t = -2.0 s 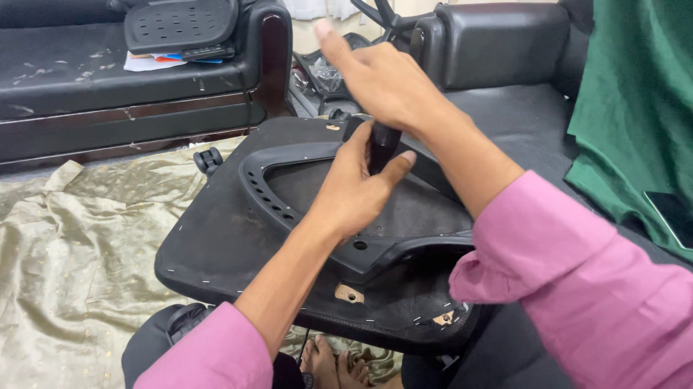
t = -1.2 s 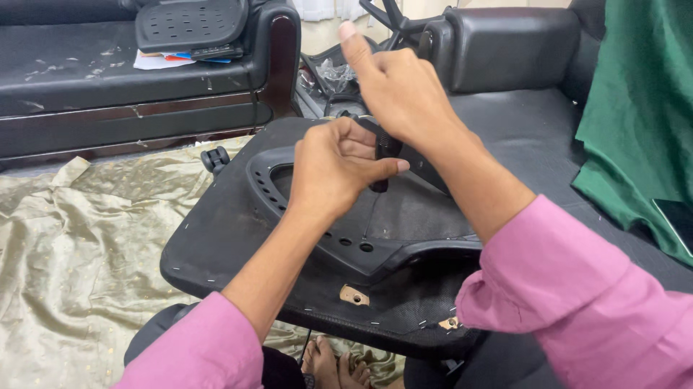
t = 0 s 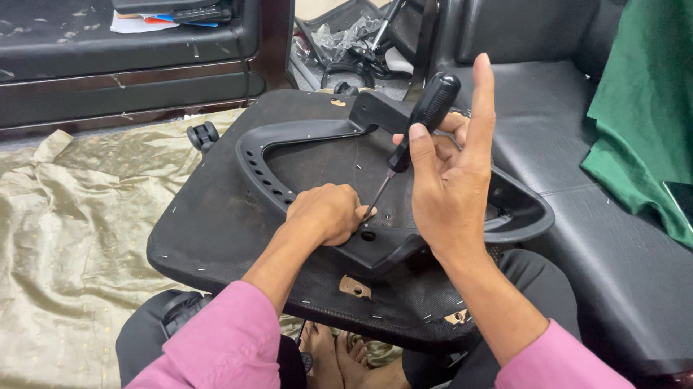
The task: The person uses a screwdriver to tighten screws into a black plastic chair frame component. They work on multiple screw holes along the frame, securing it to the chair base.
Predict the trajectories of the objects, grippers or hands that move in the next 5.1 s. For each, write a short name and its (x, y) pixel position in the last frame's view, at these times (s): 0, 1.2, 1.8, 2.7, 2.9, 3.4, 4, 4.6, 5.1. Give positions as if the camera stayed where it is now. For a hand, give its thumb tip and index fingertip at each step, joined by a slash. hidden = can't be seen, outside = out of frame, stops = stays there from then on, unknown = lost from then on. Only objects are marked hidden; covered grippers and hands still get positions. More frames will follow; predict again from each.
black-handled screwdriver: (407, 149) (405, 154) (390, 151) (377, 155) (383, 153) (385, 151) (394, 154) (389, 153) (385, 154)
left hand: (370, 212)/(348, 216) (367, 206)/(367, 209) (364, 204)/(364, 194) (362, 202)/(362, 197) stops
right hand: (414, 129)/(486, 70) (396, 134)/(447, 79) (403, 119)/(414, 84) (370, 87)/(376, 63) (363, 112)/(387, 75) (380, 97)/(389, 59) (386, 110)/(416, 82) (377, 110)/(403, 71) (374, 120)/(400, 70)

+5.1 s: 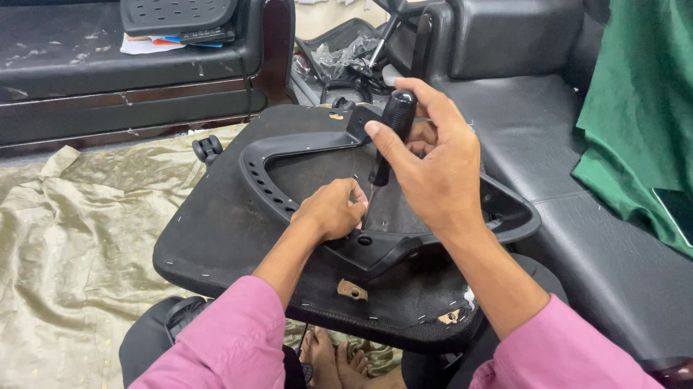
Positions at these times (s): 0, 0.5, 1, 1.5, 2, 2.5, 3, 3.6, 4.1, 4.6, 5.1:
black-handled screwdriver: (383, 160) (395, 154) (390, 159) (385, 159) (384, 160) (380, 160) (428, 139) (428, 163) (428, 164) (427, 166) (466, 156)
left hand: (361, 208)/(360, 206) (365, 206)/(361, 207) (362, 209)/(360, 207) (363, 209)/(360, 205) (363, 209)/(361, 205) (364, 208)/(361, 205) (365, 217)/(365, 221) (359, 236)/(360, 235) (363, 228)/(360, 229) (354, 184)/(350, 184) (378, 184)/(377, 188)
right hand: (372, 128)/(396, 82) (399, 114)/(424, 62) (392, 123)/(426, 73) (382, 121)/(400, 80) (379, 128)/(396, 87) (385, 140)/(394, 82) (434, 124)/(481, 75) (439, 146)/(478, 100) (439, 145)/(477, 100) (440, 145)/(479, 101) (485, 130)/(530, 94)

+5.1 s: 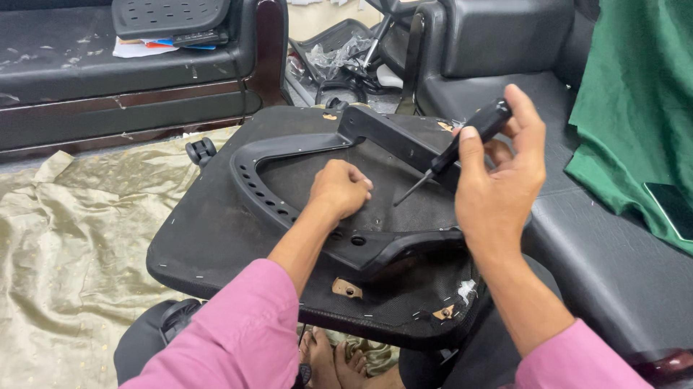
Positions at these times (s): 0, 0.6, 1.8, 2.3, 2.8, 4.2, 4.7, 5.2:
black-handled screwdriver: (450, 155) (509, 158) (478, 157) (467, 156) (460, 159) (435, 157) (434, 135) (441, 115)
black plastic armrest frame: (356, 252) (364, 256) (370, 250) (370, 251) (369, 252) (371, 250) (370, 229) (379, 222)
left hand: (366, 184)/(366, 189) (431, 210)/(425, 229) (426, 227)/(411, 230) (421, 227)/(412, 226) (421, 226)/(404, 226) (415, 227)/(408, 229) (398, 210)/(389, 211) (409, 186)/(413, 187)
right hand: (468, 129)/(510, 92) (532, 141)/(589, 111) (490, 129)/(533, 88) (476, 126)/(510, 83) (469, 129)/(501, 85) (445, 140)/(451, 99) (445, 105)/(445, 74) (446, 72)/(468, 60)

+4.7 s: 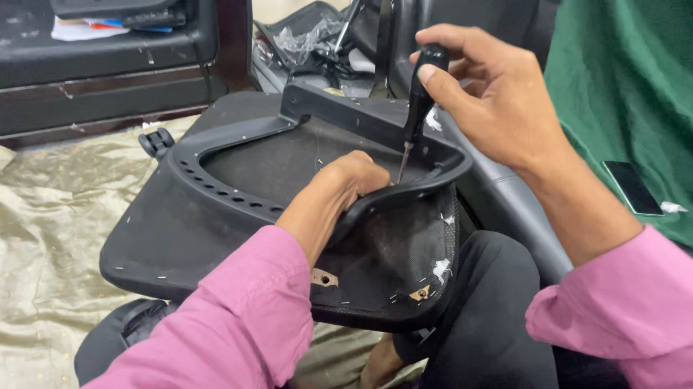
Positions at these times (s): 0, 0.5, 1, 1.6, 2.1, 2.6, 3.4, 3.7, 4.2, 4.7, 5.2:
black-handled screwdriver: (417, 113) (424, 92) (427, 90) (441, 97) (439, 97) (439, 98) (460, 74) (472, 84) (472, 87) (457, 107) (454, 107)
black plastic armrest frame: (353, 216) (364, 210) (364, 211) (359, 216) (354, 217) (357, 215) (359, 208) (355, 208) (326, 218) (318, 217) (313, 208)
small metal screw: hidden (397, 172) (399, 175) (405, 175) (403, 174) (403, 175) hidden hidden hidden (333, 161) (333, 161)
left hand: (382, 196)/(373, 197) (393, 170)/(397, 171) (392, 175)/(400, 172) (404, 183)/(395, 177) (405, 183)/(399, 175) (402, 182)/(396, 176) (403, 180)/(395, 174) (400, 176)/(394, 168) (340, 154)/(335, 154) (281, 164)/(263, 175) (272, 145)/(257, 186)
right hand: (429, 80)/(429, 45) (430, 43)/(453, 30) (448, 49)/(458, 24) (440, 53)/(466, 15) (455, 58)/(475, 23) (439, 52)/(471, 14) (480, 40)/outside (497, 50)/(534, 7) (498, 54)/(536, 10) (486, 70)/(528, 30) (490, 81)/(532, 41)

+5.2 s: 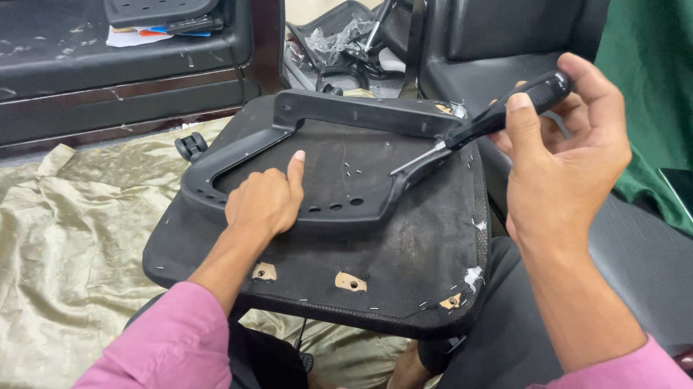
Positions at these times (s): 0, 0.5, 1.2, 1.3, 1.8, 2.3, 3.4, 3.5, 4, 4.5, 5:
black-handled screwdriver: (480, 124) (452, 118) (402, 136) (397, 136) (367, 131) (362, 131) (366, 132) (370, 135) (354, 134) (348, 135) (366, 135)
black plastic armrest frame: (336, 219) (376, 212) (365, 223) (365, 225) (361, 223) (362, 220) (381, 216) (380, 218) (378, 217) (386, 216) (367, 224)
left hand: (299, 157)/(283, 196) (356, 181)/(341, 195) (351, 205)/(348, 217) (351, 202)/(348, 215) (357, 193)/(356, 205) (353, 203)/(356, 213) (371, 232)/(354, 218) (374, 240)/(351, 219) (373, 242)/(349, 218) (372, 223)/(363, 218) (356, 211)/(364, 203)
right hand: (517, 100)/(563, 59) (485, 88)/(537, 40) (414, 107)/(442, 61) (406, 106)/(434, 57) (366, 98)/(380, 43) (345, 86)/(372, 53) (347, 95)/(372, 63) (339, 84)/(382, 62) (339, 88)/(353, 57) (334, 86)/(336, 53) (342, 59)/(381, 60)

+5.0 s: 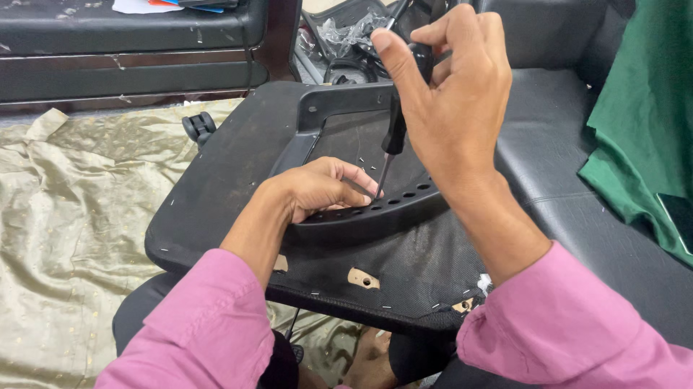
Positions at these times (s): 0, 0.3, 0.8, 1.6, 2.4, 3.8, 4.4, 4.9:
left hand: (367, 204)/(376, 196) (363, 205)/(372, 192) (364, 206)/(369, 192) (358, 201)/(367, 207) (364, 201)/(370, 207) (362, 202)/(367, 201) stops
right hand: (384, 42)/(425, 48) (379, 61)/(428, 60) (391, 53)/(424, 50) (392, 55)/(391, 30) (431, 6)/(421, 44) (392, 60)/(422, 42) (409, 76)/(436, 40) (403, 48)/(412, 42)

